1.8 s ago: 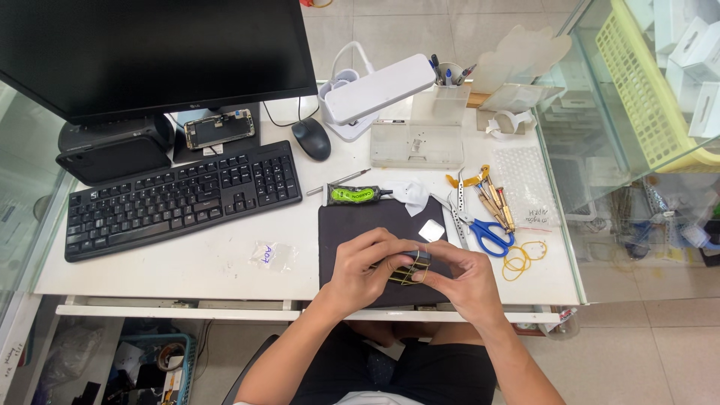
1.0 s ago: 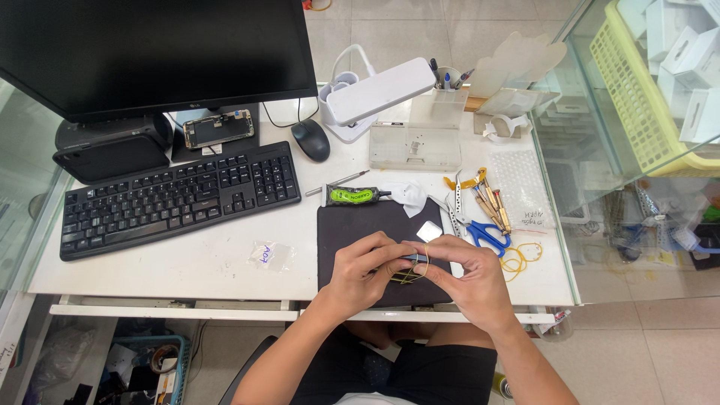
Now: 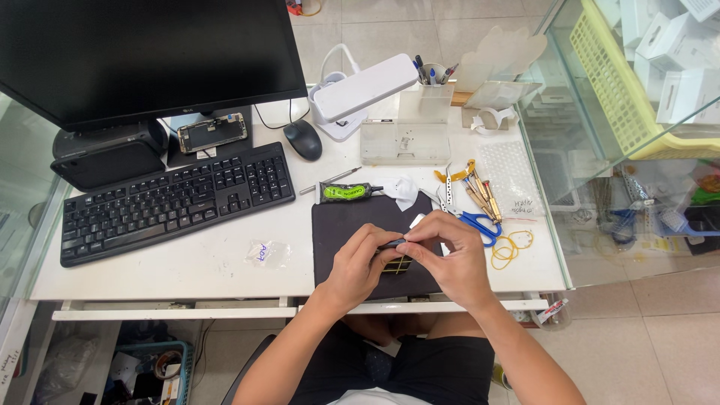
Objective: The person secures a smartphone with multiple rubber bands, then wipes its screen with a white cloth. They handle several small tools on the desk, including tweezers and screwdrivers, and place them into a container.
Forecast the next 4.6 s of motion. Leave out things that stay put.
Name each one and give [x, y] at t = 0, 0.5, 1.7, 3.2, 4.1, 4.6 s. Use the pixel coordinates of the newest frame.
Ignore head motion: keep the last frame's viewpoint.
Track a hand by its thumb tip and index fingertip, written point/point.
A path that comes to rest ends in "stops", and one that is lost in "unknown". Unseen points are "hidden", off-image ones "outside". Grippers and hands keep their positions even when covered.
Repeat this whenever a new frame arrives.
dark smartphone with white label: [394, 255] [380, 243] [402, 325] [361, 235] [393, 248] [384, 241]
yellow rubber band: [402, 256] [392, 242] [421, 326] [352, 240] hidden hidden
yellow rubber band: hidden hidden hidden [520, 242] [414, 246] [400, 241]
left hand: [399, 249]/[396, 235] [372, 224]/[367, 214] [399, 303]/[400, 287] [353, 231]/[348, 220] [402, 247]/[400, 236] [386, 239]/[386, 231]
right hand: [399, 249]/[405, 241] [407, 273]/[411, 260] [430, 277]/[434, 272] [525, 239]/[527, 235] [404, 275]/[403, 215] [393, 269]/[392, 227]

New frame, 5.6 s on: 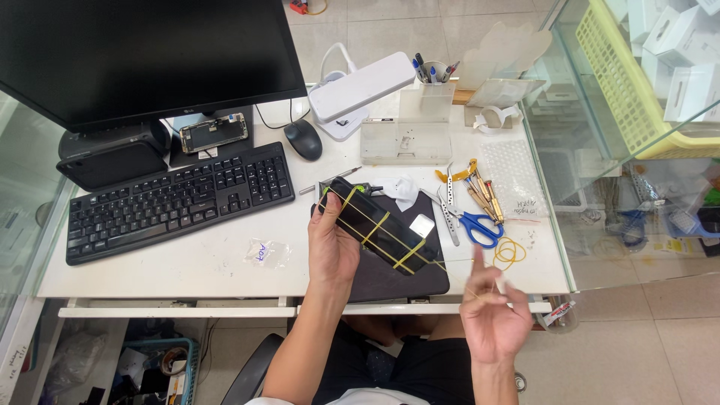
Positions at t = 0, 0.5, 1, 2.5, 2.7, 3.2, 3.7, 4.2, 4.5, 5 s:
dark smartphone with white label: [378, 226] [382, 237] [388, 246] [390, 255] [390, 259] [373, 246] [375, 234] [399, 248] [394, 254] [385, 247]
yellow rubber band: [369, 235] [366, 243] hidden hidden hidden [362, 258] [367, 249] [396, 262] [396, 267] [386, 260]
yellow rubber band: [388, 231] [401, 239] [404, 250] [399, 247] [396, 252] [381, 243] [379, 231] [400, 245] [392, 244] [385, 237]
left hand: [327, 194]/[338, 189] [372, 203]/[369, 194] [393, 223]/[397, 210] [388, 244]/[387, 231] [388, 249]/[386, 238] [347, 223]/[342, 211] [333, 213]/[327, 203] [353, 245]/[355, 225] [349, 254]/[361, 246] [364, 277]/[347, 210]
right hand: [498, 286]/[482, 263] [405, 288]/[403, 249] [398, 265]/[399, 242] [401, 252]/[402, 234] [398, 254]/[400, 241] [417, 255]/[414, 242] [420, 261]/[418, 257] [451, 254]/[450, 250] [440, 224]/[441, 230] [423, 229]/[419, 237]

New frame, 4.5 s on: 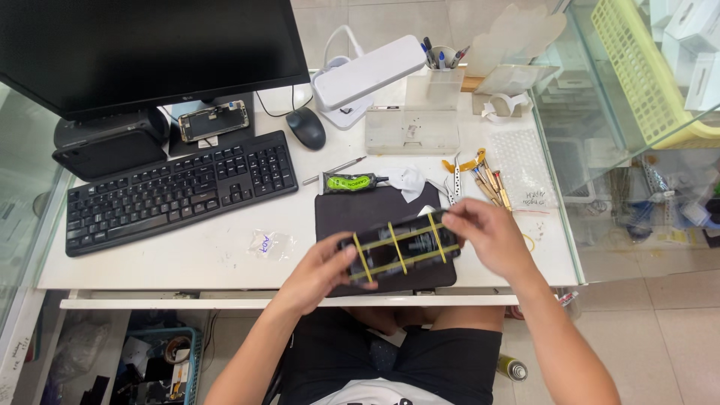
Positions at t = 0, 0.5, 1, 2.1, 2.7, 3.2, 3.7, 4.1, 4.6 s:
dark smartphone with white label: [399, 247] [391, 241] [388, 235] [367, 251] [367, 248] [367, 248] [367, 248] [367, 248] [375, 243]
yellow rubber band: [402, 261] [391, 254] [391, 247] [370, 262] [368, 259] [368, 259] [368, 259] [368, 259] [377, 254]
yellow rubber band: [397, 237] [390, 230] [383, 224] [370, 240] [366, 237] [366, 237] [366, 237] [366, 237] [376, 231]
left hand: [353, 249]/[366, 239] [369, 272]/[352, 203] [387, 268]/[376, 213] [368, 279]/[362, 225] [408, 139]/[401, 128] [408, 128]/[406, 125] [377, 142]/[381, 127] [363, 186]/[364, 167] [368, 273]/[367, 217]
right hand: [448, 218]/[448, 223] [430, 222]/[426, 230] [416, 200]/[416, 214] [448, 90]/[455, 61] [450, 103]/[458, 75] [446, 104]/[455, 74] [447, 122]/[450, 101] [445, 142]/[442, 124] [411, 177]/[415, 168]

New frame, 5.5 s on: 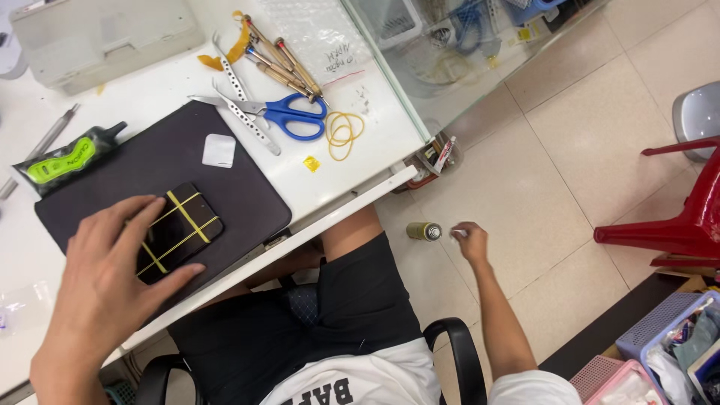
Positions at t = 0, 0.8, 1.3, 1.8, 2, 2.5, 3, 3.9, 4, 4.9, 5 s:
dark smartphone with white label: [167, 236] [291, 324] [289, 337] [287, 339] [283, 336] [252, 331] [242, 343] [240, 323] [235, 308] [262, 286] [284, 300]
yellow rubber band: [178, 245] [280, 329] [283, 340] [285, 341] [280, 338] [250, 332] [238, 340] [230, 318] [221, 300] [252, 263] [287, 326]
yellow rubber band: [164, 215] [305, 318] [299, 329] [295, 329] [291, 326] [258, 314] [247, 322] [244, 301] [236, 282] [259, 242] [301, 321]
white cloth: [459, 233] hidden hidden [448, 265] [378, 334] [287, 366] [277, 365] [251, 342] [243, 325] [218, 302] [217, 300]
left hand: [196, 268]/[159, 200] [233, 306]/[318, 282] [235, 308]/[311, 287] [236, 318]/[300, 289] [229, 318]/[291, 285] [192, 330]/[262, 285] [176, 345]/[252, 296] [167, 317]/[247, 279] [161, 300]/[243, 266] [209, 286]/[267, 258] [236, 287]/[283, 266]
right hand: [447, 228]/[450, 222] [448, 249]/[445, 248] [446, 249]/[444, 247] [449, 259]/[451, 255] [386, 333]/[390, 321] [272, 395]/[256, 386] [272, 391]/[258, 380] [248, 367]/[223, 362] [239, 350]/[206, 346] [214, 307]/[171, 299] [218, 303]/[176, 297]

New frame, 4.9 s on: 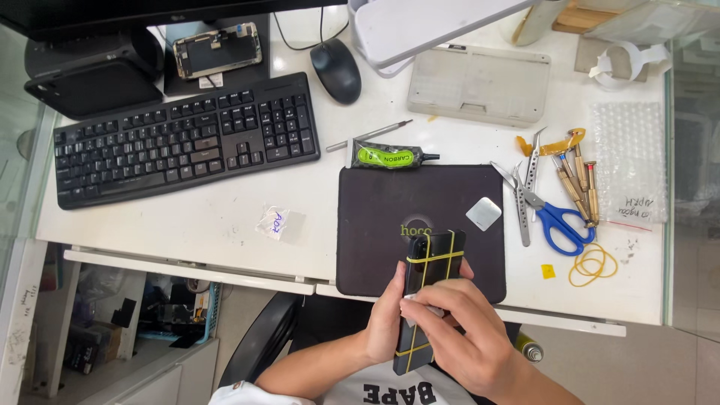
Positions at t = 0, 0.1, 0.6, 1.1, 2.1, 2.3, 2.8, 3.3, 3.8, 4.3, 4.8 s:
dark smartphone with white label: [428, 298] [425, 315] [423, 353] [424, 397] outside outside outside outside [424, 402] outside outside
yellow rubber band: [425, 270] [412, 337] [408, 369] [416, 394] hidden hidden hidden hidden [417, 401] outside outside
yellow rubber band: [449, 261] [434, 346] [433, 388] [443, 401] hidden hidden hidden hidden hidden outside outside
white cloth: [413, 304] [411, 300] [405, 311] [438, 326] [455, 375] [451, 377] [443, 362] [449, 346] [455, 380] [476, 375] [492, 388]
left hand: [392, 272]/[449, 281] [396, 278]/[445, 288] [388, 300]/[445, 328] [384, 374]/[465, 388] [389, 398]/[473, 374] [406, 392]/[477, 383] [399, 381]/[463, 399] [406, 377]/[463, 400] [398, 363]/[465, 386] outside outside
right hand: [418, 312]/[408, 293] [421, 309]/[411, 293] [429, 346]/[413, 308] [451, 345]/[441, 315] [441, 390]/[444, 366] [433, 395]/[438, 370] [443, 359]/[435, 336] [442, 353]/[424, 343] [441, 386]/[458, 374] [477, 368]/[488, 346] [491, 390]/[496, 376]

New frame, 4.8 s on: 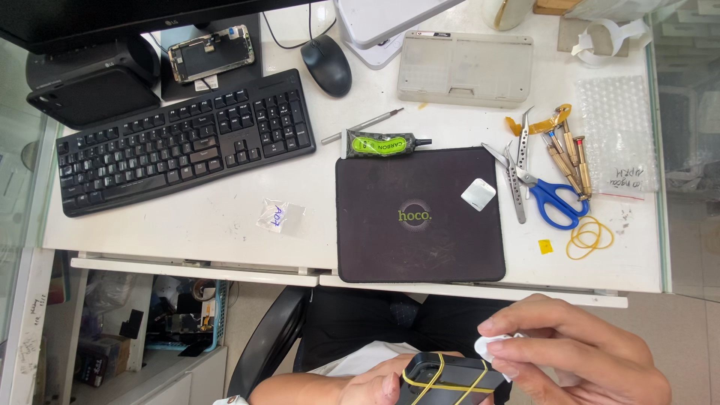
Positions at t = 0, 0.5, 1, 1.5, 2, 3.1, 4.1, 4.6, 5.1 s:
dark smartphone with white label: [448, 381] [442, 383] [448, 387] [438, 373] [424, 368] [423, 356] [408, 331] [395, 327] [380, 319]
yellow rubber band: [431, 381] [428, 377] [426, 372] [423, 367] [408, 362] [399, 355] [385, 330] [371, 325] [361, 321]
yellow rubber band: [472, 384] [468, 382] [463, 380] [458, 378] [441, 374] [439, 359] [421, 332] [403, 325] [390, 320]
white cloth: [495, 350] [488, 341] [482, 332] [476, 323] [463, 317] [480, 350] [462, 338] [450, 348] [447, 350]
left hand: [390, 377]/[477, 377] [406, 362]/[470, 391] [417, 365]/[476, 395] [400, 339]/[485, 378] [385, 333]/[458, 372] [383, 344]/[424, 340] [362, 299]/[398, 313] [340, 295]/[384, 298] [326, 291]/[377, 286]
right hand: [495, 353]/[498, 337] [452, 348]/[436, 326] [467, 354]/[451, 329] [487, 333]/[469, 302] [462, 341]/[467, 322] [459, 343]/[470, 330] [441, 331]/[446, 323] [433, 344]/[440, 336] [432, 352]/[438, 340]

